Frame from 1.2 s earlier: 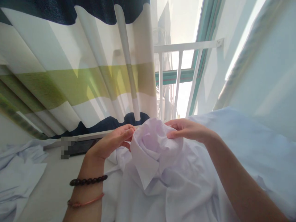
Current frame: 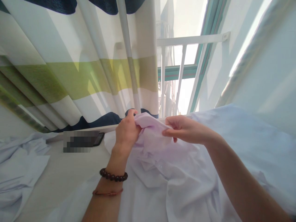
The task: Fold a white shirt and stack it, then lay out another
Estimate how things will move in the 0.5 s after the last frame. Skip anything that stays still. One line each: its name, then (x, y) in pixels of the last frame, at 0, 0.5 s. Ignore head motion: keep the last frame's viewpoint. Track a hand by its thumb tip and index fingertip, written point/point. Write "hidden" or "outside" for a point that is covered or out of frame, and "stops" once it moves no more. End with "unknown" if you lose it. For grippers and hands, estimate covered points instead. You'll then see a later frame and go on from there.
left hand: (144, 124)/(139, 115) (153, 132)/(154, 126)
right hand: (161, 136)/(173, 133) (159, 132)/(163, 131)

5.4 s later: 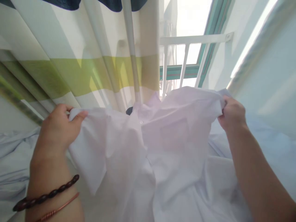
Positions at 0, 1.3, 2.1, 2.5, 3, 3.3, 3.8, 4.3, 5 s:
white short-sleeved button-up shirt: (150, 160) (162, 168) (159, 173) (162, 174) (161, 179) (161, 179) (161, 181) (161, 182) (161, 184)
left hand: (87, 113)/(77, 114) (150, 149)/(146, 138) (146, 145)/(143, 132) (152, 164)/(154, 160) (152, 174)/(160, 163) (148, 172)/(161, 164) (144, 168)/(157, 162) (152, 174)/(161, 169) (151, 175)/(159, 177)

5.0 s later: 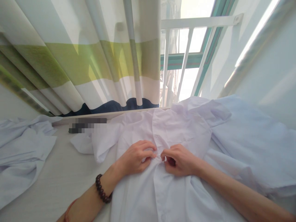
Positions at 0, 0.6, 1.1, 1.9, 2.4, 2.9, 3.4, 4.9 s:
left hand: (149, 157)/(156, 160) (151, 160)/(161, 158) (152, 155)/(155, 139) (149, 149)/(147, 135) (148, 140)/(148, 129) (147, 142)/(149, 130) (148, 172)/(150, 146) (142, 123)/(142, 126)
right hand: (168, 164)/(162, 164) (168, 160)/(161, 159) (162, 157)/(156, 149) (164, 153)/(162, 137) (174, 193)/(170, 190) (193, 221)/(191, 219) (188, 161)/(184, 157) (161, 120)/(162, 125)

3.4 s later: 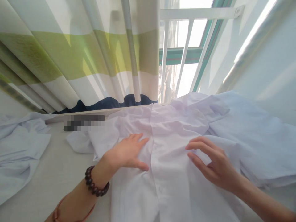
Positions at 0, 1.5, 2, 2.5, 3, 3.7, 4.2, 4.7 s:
white short-sleeved button-up shirt: (162, 160) (159, 162) (159, 164) (157, 154) (158, 162) stops
left hand: (148, 169)/(149, 142) (141, 120)/(140, 122) (146, 128)/(142, 128) (141, 117)/(142, 112) (145, 137)/(148, 134) (143, 114)/(139, 98) (134, 114)/(135, 104) (141, 125)/(139, 125)
right hand: (188, 156)/(184, 152) (160, 116)/(161, 121) (163, 133)/(163, 131) (163, 97)/(160, 91) (166, 117)/(166, 121) (161, 106)/(165, 111) (165, 110)/(164, 111) (161, 115)/(157, 115)

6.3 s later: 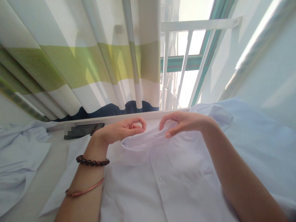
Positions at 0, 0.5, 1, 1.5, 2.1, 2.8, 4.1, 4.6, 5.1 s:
white short-sleeved button-up shirt: (161, 176) (160, 175) (160, 175) (161, 175) (161, 175) (160, 175) (160, 173) stops
left hand: (146, 129)/(144, 131) (140, 135)/(142, 127) (134, 123)/(131, 127) (142, 134)/(140, 131) (137, 125)/(137, 126) (135, 133)/(131, 132) (132, 118)/(128, 105) (131, 117)/(131, 110) (134, 132)/(136, 133)
right hand: (165, 136)/(161, 131) (165, 124)/(159, 125) (173, 122)/(169, 120) (163, 119)/(166, 123) (169, 114)/(167, 118) (168, 109)/(162, 110) (167, 115)/(165, 110) (156, 121)/(155, 110) (156, 125)/(156, 118)

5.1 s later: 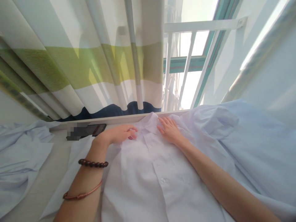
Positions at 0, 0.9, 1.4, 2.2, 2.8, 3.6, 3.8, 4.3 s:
white short-sleeved button-up shirt: (163, 175) (159, 161) (156, 157) (153, 158) (153, 162) (155, 166) (153, 166) (149, 157)
left hand: (137, 133)/(138, 134) (136, 109)/(134, 106) (137, 113)/(138, 107) (141, 122)/(142, 113) (141, 134)/(141, 122) (148, 132)/(148, 126) (148, 138)/(149, 129) (133, 118)/(135, 110)
right hand: (158, 126)/(159, 119) (160, 108)/(161, 108) (151, 120)/(154, 111) (153, 115)/(152, 111) (161, 124)/(162, 112) (154, 133)/(158, 125) (160, 119)/(161, 113) (158, 115)/(154, 117)

